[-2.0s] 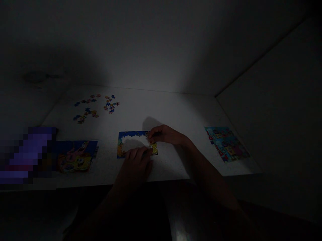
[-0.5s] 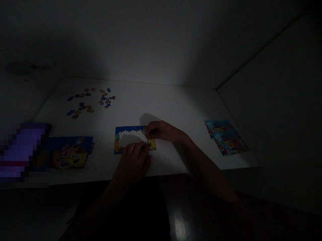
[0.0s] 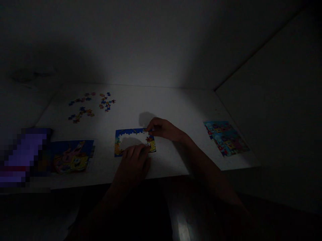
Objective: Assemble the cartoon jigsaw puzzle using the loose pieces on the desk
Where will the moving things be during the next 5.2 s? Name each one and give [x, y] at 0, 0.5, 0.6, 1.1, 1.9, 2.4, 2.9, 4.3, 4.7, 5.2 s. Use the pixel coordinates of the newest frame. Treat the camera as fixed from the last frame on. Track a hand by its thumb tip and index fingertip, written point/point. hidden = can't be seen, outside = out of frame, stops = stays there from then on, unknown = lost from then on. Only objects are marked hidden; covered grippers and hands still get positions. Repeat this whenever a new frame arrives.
left hand: [147, 158]/[150, 149] [148, 158]/[150, 149] [148, 158]/[150, 149] [148, 158]/[150, 149] [147, 159]/[149, 150] [125, 161]/[132, 152] [127, 150]/[122, 134] [132, 150]/[121, 132] stops
right hand: [149, 135]/[147, 132] [148, 141]/[144, 133] [148, 141]/[144, 133] [147, 141]/[142, 131] [149, 128]/[145, 128] [147, 129]/[146, 129] [147, 146]/[142, 128] [148, 138]/[145, 128] [143, 128]/[144, 127] [144, 124]/[146, 126]

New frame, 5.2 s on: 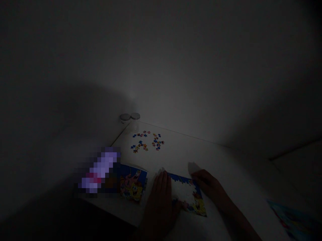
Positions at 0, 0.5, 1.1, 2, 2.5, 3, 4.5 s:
small yellow jigsaw piece: [137, 148] [137, 148] hidden hidden hidden [146, 150] [194, 194]
left hand: [179, 202]/[171, 176] [178, 203]/[170, 176] [144, 162]/[145, 157] [137, 149]/[136, 148] [141, 152]/[139, 150] [145, 154]/[146, 152] [191, 196]/[195, 198]

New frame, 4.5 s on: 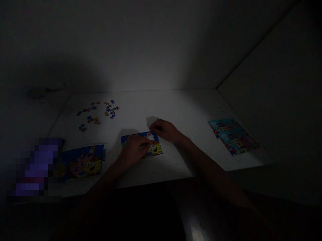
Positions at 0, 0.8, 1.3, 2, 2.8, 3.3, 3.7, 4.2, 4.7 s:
left hand: [149, 145]/[152, 145] [149, 145]/[152, 145] [151, 145]/[154, 146] [152, 146]/[154, 147] [151, 148]/[153, 147] [152, 148]/[152, 147] [152, 148]/[152, 148] [149, 151]/[153, 149] [128, 154]/[128, 142]
right hand: [152, 130]/[150, 130] [154, 145]/[149, 134] stops

